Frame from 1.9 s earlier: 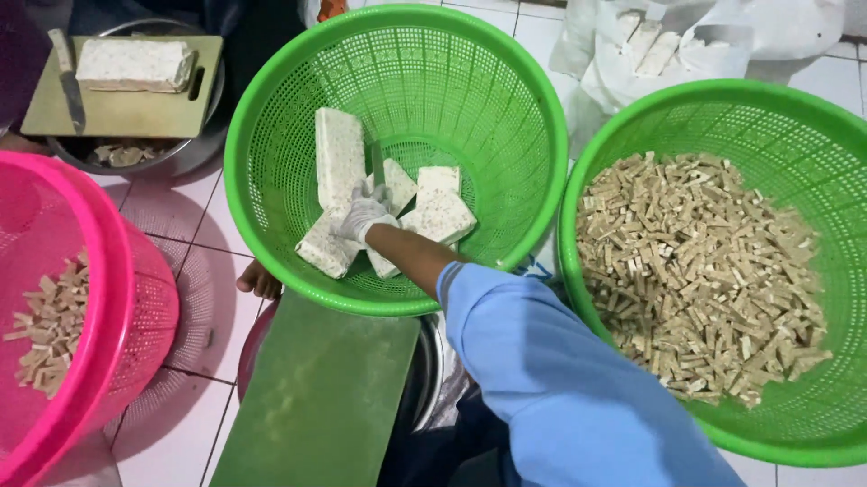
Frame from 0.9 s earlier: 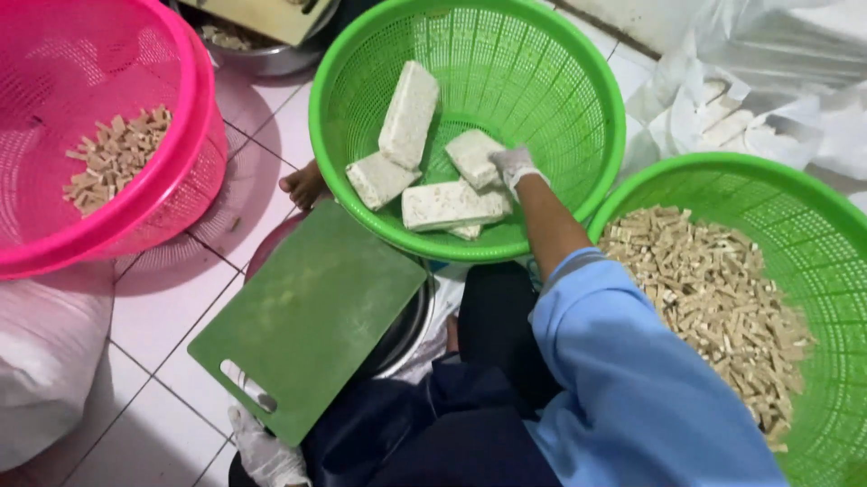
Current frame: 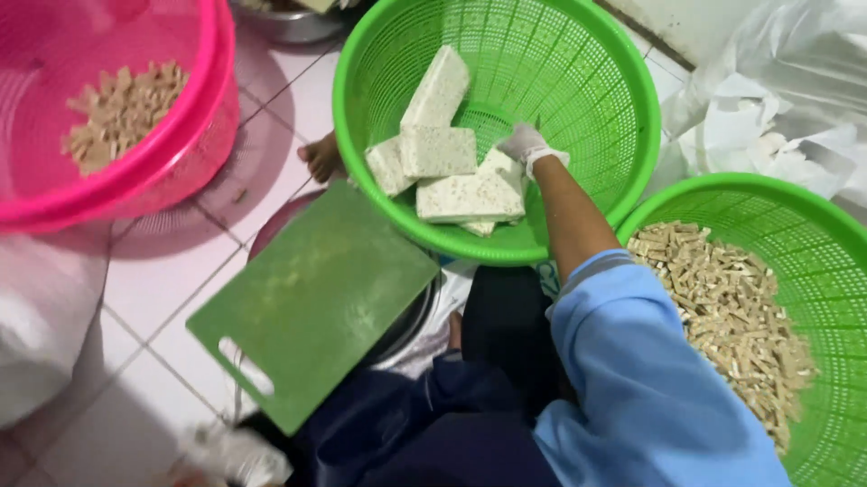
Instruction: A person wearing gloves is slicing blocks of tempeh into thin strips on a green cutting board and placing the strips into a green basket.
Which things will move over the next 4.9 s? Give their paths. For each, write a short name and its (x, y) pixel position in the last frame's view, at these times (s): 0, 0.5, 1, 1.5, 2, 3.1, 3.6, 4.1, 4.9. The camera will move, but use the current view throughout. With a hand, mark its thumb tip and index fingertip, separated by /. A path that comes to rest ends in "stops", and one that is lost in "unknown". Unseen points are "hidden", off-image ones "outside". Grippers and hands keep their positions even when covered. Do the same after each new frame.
knife with pale handle: (532, 142) (527, 161) (524, 172) (545, 82) (406, 296) (398, 299) (390, 300) (383, 301) (380, 302)
white tempeh block: (438, 152) (437, 158) (420, 166) (403, 143) (305, 317) stops
left hand: (227, 409)/(206, 391) (424, 154)/(400, 121) (419, 154)/(412, 151) (393, 116)/(375, 133) (253, 345)/(244, 331) (353, 347)/(303, 274) (357, 342)/(299, 276) (354, 327)/(294, 273) (351, 326)/(295, 273)
right hand: (494, 147)/(513, 134) (518, 179)/(521, 188) (529, 173)/(537, 177) (535, 88)/(539, 82) (418, 319)/(417, 304) (416, 332)/(413, 305) (414, 341)/(422, 328) (416, 345)/(422, 332) (412, 348)/(416, 337)

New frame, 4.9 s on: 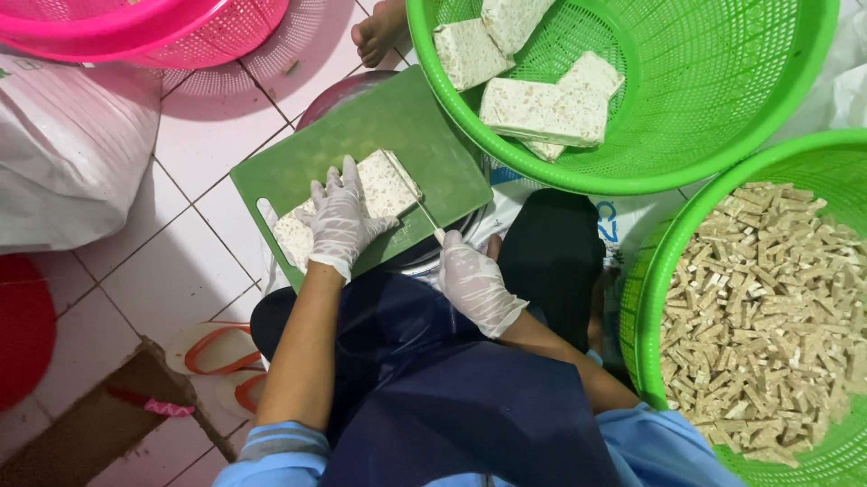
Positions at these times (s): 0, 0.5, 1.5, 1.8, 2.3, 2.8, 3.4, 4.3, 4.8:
knife with pale handle: (424, 208) (422, 205) (423, 204) (417, 206) (416, 203) (424, 200) (412, 209) (411, 212) (405, 205)
right hand: (447, 260)/(452, 251) (445, 249)/(449, 241) (442, 251)/(452, 244) (454, 267)/(458, 253) (465, 257)/(458, 253) (440, 239)/(448, 240) (431, 258)/(441, 252) (425, 255)/(437, 253) (418, 252)/(428, 248)

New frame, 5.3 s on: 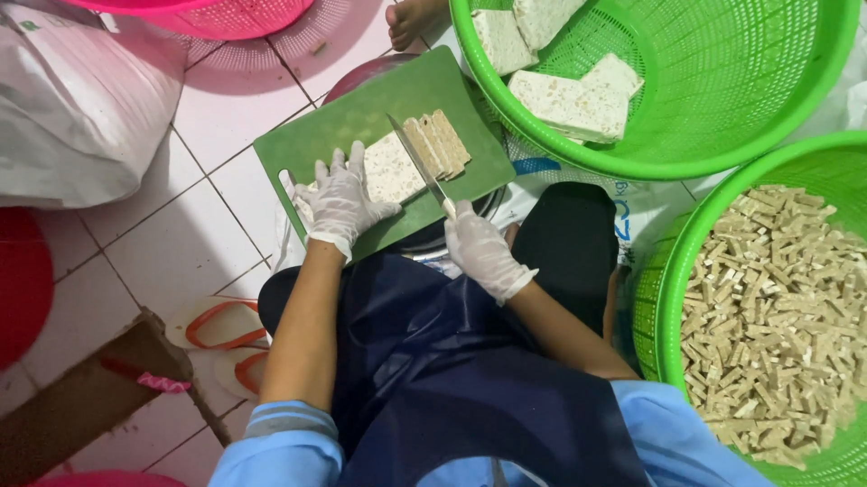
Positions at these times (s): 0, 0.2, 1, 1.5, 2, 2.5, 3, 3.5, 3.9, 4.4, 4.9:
knife with pale handle: (425, 174) (425, 185) (421, 174) (423, 189) (413, 179) (420, 191) (418, 189) (409, 180) (412, 197) (401, 178) (408, 199)
left hand: (396, 212)/(356, 145) (397, 208)/(356, 145) (393, 208)/(357, 145) (391, 208)/(357, 146) (391, 209)/(358, 145) (396, 210)/(357, 147) (394, 209)/(358, 144) (393, 209)/(357, 146) (389, 208)/(356, 146) (384, 209)/(356, 143) (361, 234)/(307, 167)
right hand: (445, 224)/(454, 222) (446, 236)/(455, 233) (434, 214)/(443, 213) (444, 236)/(453, 233) (431, 223)/(439, 222) (441, 239)/(453, 235) (436, 237)/(448, 233) (430, 228)/(444, 228) (432, 246)/(444, 242) (418, 222)/(429, 221) (431, 247)/(442, 240)

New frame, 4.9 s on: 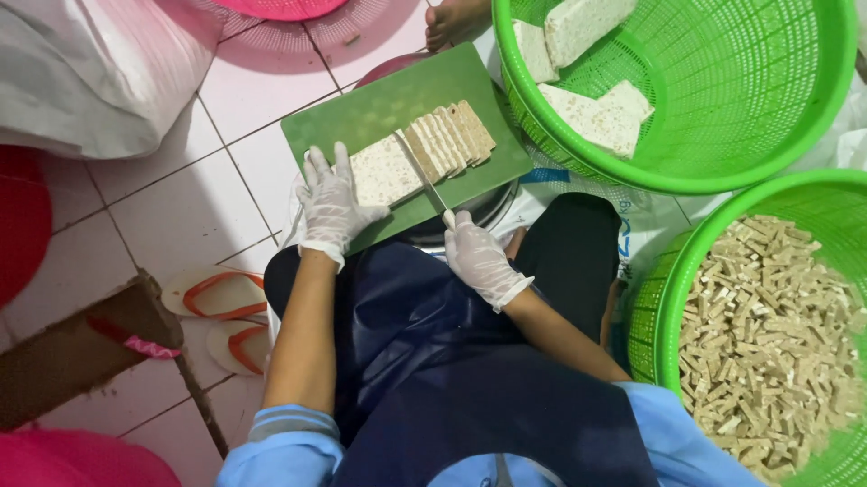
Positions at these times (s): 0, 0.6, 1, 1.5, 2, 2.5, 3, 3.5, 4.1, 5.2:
knife with pale handle: (429, 187) (428, 188) (417, 168) (425, 187) (412, 172) (421, 188) (409, 174) (417, 190) (402, 175) (402, 179)
right hand: (447, 235)/(457, 230) (446, 225)/(458, 227) (435, 210)/(445, 211) (446, 232)/(456, 232) (428, 215)/(438, 214) (439, 233)/(452, 232) (426, 220)/(437, 218) (437, 234)/(449, 233) (418, 216)/(426, 213) (422, 215)/(434, 214)

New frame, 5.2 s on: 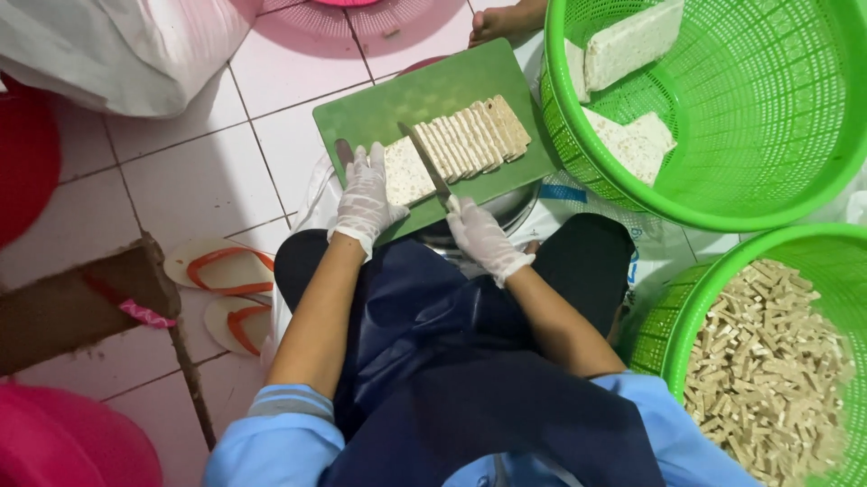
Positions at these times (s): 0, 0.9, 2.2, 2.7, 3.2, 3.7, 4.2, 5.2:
knife with pale handle: (433, 174) (428, 173) (430, 187) (413, 177) (425, 189) (408, 177) (421, 185) (419, 177)
left hand: (405, 211)/(375, 142) (406, 212)/(375, 143) (406, 209)/(373, 144) (406, 208)/(374, 141) (409, 207)/(372, 139) (410, 207)/(372, 138) (379, 190)/(359, 173) (381, 188)/(356, 166)
right hand: (448, 213)/(458, 213) (445, 213)/(453, 213) (449, 233)/(460, 233) (432, 221)/(442, 221) (444, 235)/(455, 235) (426, 223)/(436, 222) (442, 233)/(454, 232) (438, 223)/(451, 224)

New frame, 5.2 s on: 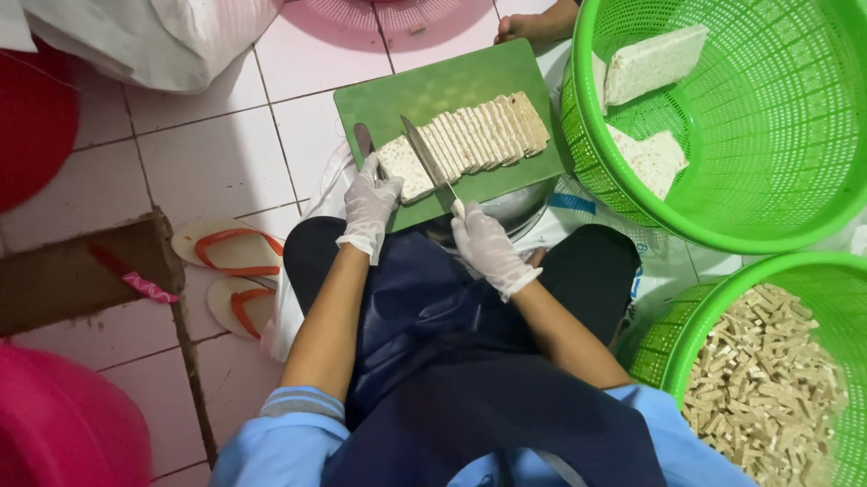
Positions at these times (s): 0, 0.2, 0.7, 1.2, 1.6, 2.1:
right hand: (452, 218)/(464, 221) (455, 234)/(466, 234) (438, 220)/(448, 222) (455, 233)/(466, 232) (451, 239)/(462, 239) (441, 216)/(452, 218)

